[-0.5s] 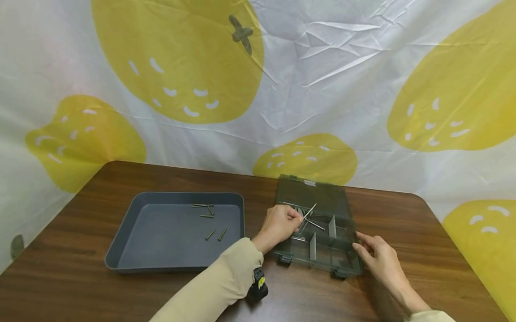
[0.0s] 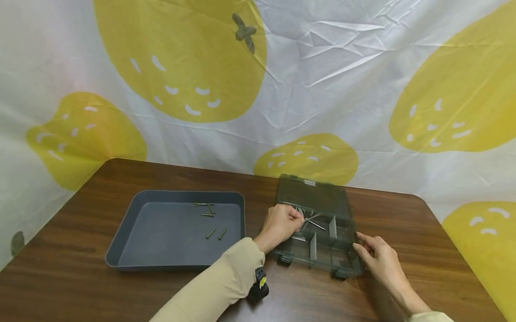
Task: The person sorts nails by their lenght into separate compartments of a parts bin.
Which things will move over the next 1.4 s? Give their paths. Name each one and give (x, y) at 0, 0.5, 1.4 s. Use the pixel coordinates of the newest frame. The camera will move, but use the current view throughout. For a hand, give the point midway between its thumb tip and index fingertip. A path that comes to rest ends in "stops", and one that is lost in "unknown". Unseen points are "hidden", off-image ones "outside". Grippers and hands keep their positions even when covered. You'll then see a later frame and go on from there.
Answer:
left hand: (303, 216) (303, 218) (273, 210)

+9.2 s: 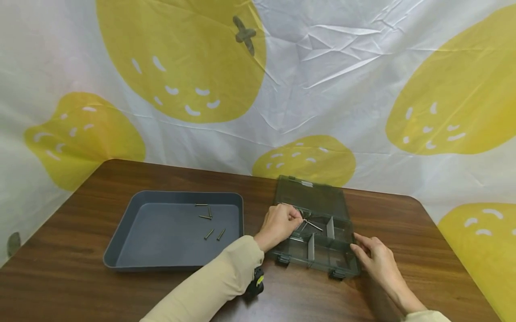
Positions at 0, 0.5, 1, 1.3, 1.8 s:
left hand: (302, 218) (295, 217) (251, 214) (231, 217) (221, 227)

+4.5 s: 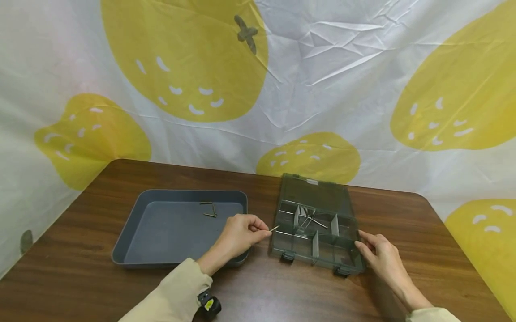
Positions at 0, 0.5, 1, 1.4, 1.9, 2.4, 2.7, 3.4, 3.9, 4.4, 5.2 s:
short brass nail: (273, 229) (302, 237) (309, 243) (310, 246) hidden hidden hidden hidden hidden hidden hidden
left hand: (271, 229) (298, 236) (308, 242) (309, 243) (307, 243) (280, 232) (255, 225) (231, 226) (229, 230) stops

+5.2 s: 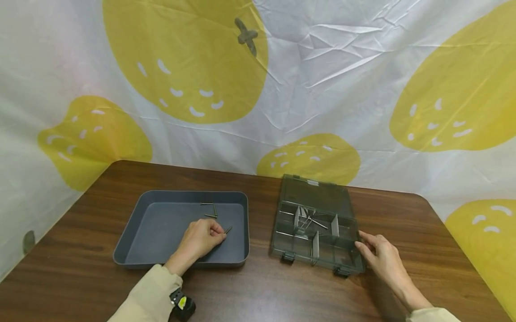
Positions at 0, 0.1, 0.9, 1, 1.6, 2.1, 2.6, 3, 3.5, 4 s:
short brass nail: (227, 232) (227, 231) (241, 218) (246, 217) (282, 225) (303, 236) (310, 236) (311, 242) hidden hidden
left hand: (229, 232) (229, 231) (242, 220) (246, 220) (279, 227) (298, 234) (307, 237) (309, 240) (309, 241) (290, 231)

